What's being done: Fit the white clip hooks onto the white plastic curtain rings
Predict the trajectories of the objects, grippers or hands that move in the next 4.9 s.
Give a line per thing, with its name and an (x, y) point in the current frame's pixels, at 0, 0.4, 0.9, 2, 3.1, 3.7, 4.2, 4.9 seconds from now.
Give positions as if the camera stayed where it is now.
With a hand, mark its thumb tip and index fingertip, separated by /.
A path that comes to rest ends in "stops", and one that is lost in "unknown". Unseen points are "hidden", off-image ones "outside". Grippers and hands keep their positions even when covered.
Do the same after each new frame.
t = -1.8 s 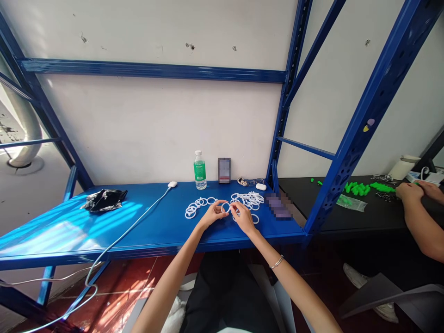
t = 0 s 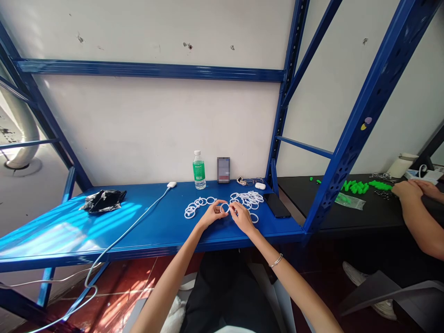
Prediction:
left hand: (230, 214)/(228, 204) (230, 214)/(228, 204) (230, 215)/(228, 205) (230, 214)/(228, 205) (225, 203)/(230, 209) (226, 204)/(229, 207) (230, 211)/(229, 204) (229, 210)/(229, 204)

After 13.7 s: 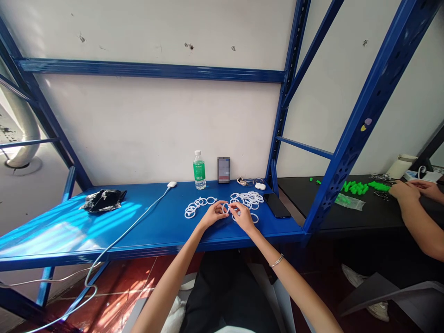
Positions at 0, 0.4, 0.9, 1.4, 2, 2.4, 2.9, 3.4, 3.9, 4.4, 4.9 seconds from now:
white plastic curtain ring with clip hook: (225, 208) (226, 210) (226, 210) (222, 204) (212, 204) (206, 204) (199, 204) stops
white plastic curtain ring with clip hook: hidden hidden hidden hidden hidden (234, 204) (232, 203) (226, 205) (227, 207) (226, 211) (226, 214)
left hand: (230, 214)/(229, 203) (231, 216)/(230, 206) (231, 216)/(229, 207) (226, 208)/(224, 199) (200, 204)/(197, 194) (207, 203)/(208, 196) (223, 205)/(224, 206) (225, 207)/(225, 208) (225, 207)/(227, 211) (226, 208)/(227, 216) (226, 209)/(226, 219)

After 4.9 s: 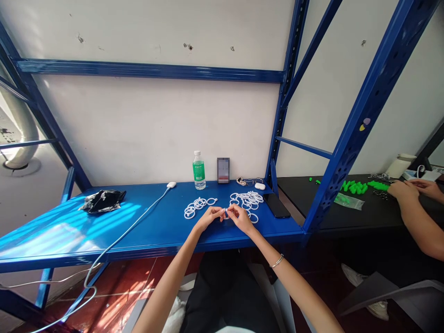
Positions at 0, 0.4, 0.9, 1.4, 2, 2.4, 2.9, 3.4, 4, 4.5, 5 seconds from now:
left hand: (226, 209)/(225, 219) (226, 212)/(225, 221) (227, 214)/(226, 222) (226, 215)/(225, 224) (227, 215)/(225, 225) (227, 215)/(225, 224) (225, 213)/(226, 221) (226, 218)/(225, 224) stops
right hand: (227, 211)/(227, 214) (226, 213)/(227, 217) (226, 215)/(228, 223) (226, 216)/(230, 224) (226, 216)/(230, 224) (226, 215)/(230, 224) (228, 213)/(229, 223) (226, 218)/(228, 227) stops

